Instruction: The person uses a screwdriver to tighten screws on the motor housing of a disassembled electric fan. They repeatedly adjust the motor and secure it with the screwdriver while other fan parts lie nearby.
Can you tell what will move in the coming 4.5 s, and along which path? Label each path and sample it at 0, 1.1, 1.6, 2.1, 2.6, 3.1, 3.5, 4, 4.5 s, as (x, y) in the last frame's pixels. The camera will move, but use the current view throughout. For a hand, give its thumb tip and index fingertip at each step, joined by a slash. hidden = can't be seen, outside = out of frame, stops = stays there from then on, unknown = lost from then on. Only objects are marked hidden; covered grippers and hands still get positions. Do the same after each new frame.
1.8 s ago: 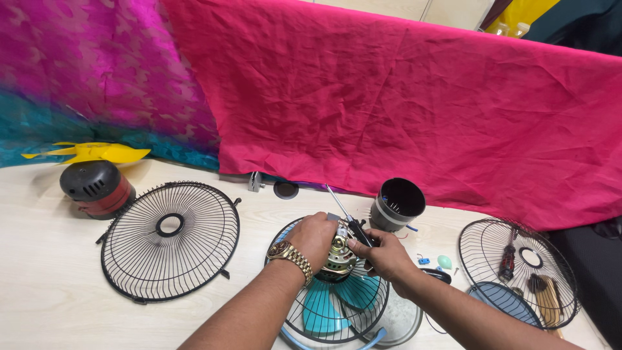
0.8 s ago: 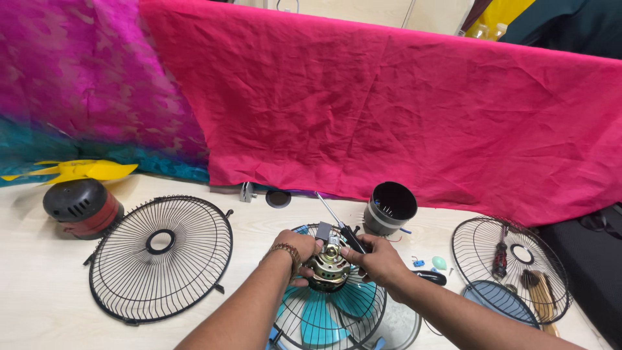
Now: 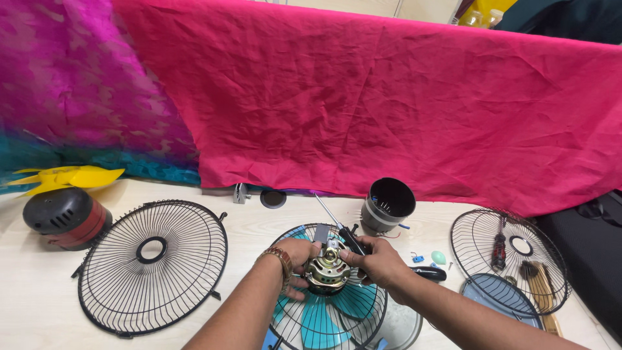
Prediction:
left hand: (321, 244)/(315, 255) (319, 242)/(314, 247) (319, 245)/(317, 253) (317, 244)/(315, 249) (319, 246)/(318, 252) (317, 245)/(312, 249) (311, 248)/(307, 240) (315, 260)/(311, 245) (314, 252)/(316, 242)

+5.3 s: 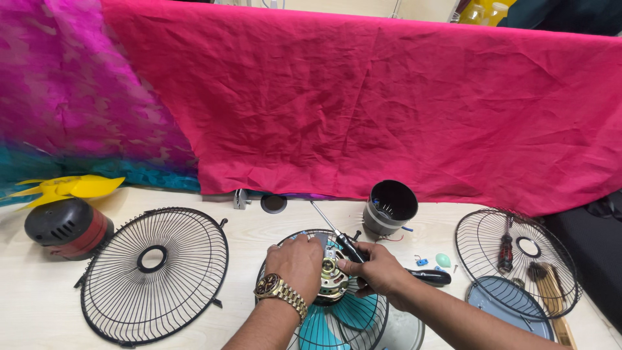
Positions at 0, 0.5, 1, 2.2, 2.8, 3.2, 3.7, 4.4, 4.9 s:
black-handled screwdriver: (342, 239) (440, 94) hidden (351, 235) stops
right hand: (340, 261)/(344, 259) (456, 98)/(426, 101) unknown

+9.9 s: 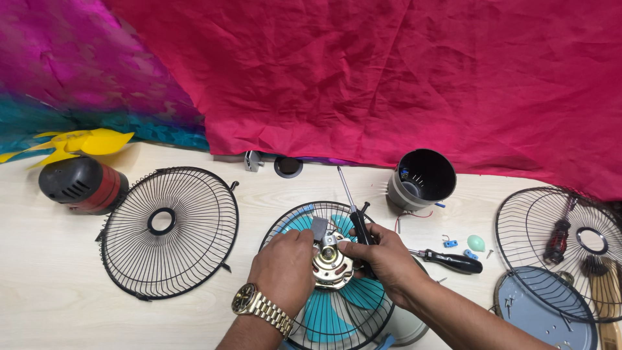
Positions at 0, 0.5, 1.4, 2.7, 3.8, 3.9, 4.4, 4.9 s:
left hand: (312, 256)/(305, 248) (309, 258)/(306, 246) (305, 260)/(307, 243) (303, 259)/(309, 241) (307, 257)/(306, 244) (308, 255)/(305, 244) (301, 260)/(306, 241) (299, 261)/(304, 242)

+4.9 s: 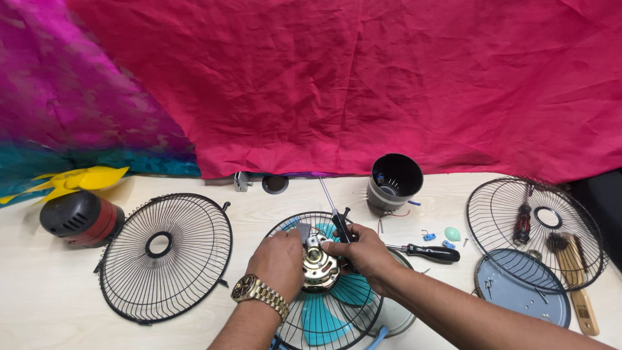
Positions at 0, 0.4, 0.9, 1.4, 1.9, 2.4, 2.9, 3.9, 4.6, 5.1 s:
fan motor assembly with grille and teal blades: (317, 275) (317, 274) (318, 274) (318, 273) (320, 274) (318, 277) (318, 279) (317, 281) (317, 285) (314, 289)
left hand: (293, 262)/(296, 244) (295, 259)/(296, 245) (295, 257)/(296, 245) (293, 261)/(297, 245) (296, 261)/(297, 243) (296, 265)/(298, 240) (295, 260)/(298, 241) (299, 256)/(298, 242) (303, 250)/(299, 264) (303, 251)/(299, 260)
right hand: (324, 245)/(329, 240) (325, 244)/(330, 238) (324, 243)/(331, 238) (324, 243)/(331, 238) (325, 243)/(329, 238) (324, 245)/(330, 240) (324, 245)/(330, 241) (324, 247)/(331, 242) (325, 250)/(332, 246) (324, 252)/(328, 255)

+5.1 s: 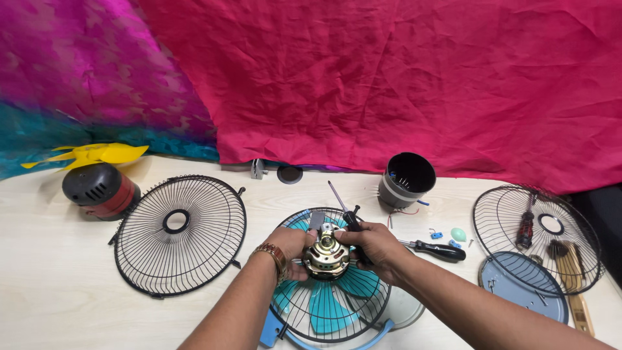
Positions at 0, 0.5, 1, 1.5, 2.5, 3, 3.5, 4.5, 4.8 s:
black-handled screwdriver: (349, 217) (347, 221) (348, 224) (350, 226) (343, 208) (340, 210) (335, 207) (330, 209) (324, 211)
left hand: (318, 233)/(311, 243) (318, 234)/(311, 247) (316, 237)/(315, 247) (316, 239)/(309, 239) (319, 246)/(306, 232) (320, 246)/(310, 232) (317, 245)/(312, 229) stops
right hand: (338, 235)/(341, 239) (336, 238)/(340, 241) (336, 243)/(342, 246) (339, 246)/(347, 251) (360, 204)/(360, 187) (357, 207)/(355, 191) (348, 204)/(347, 186) (333, 199)/(352, 184) (319, 199)/(339, 184)

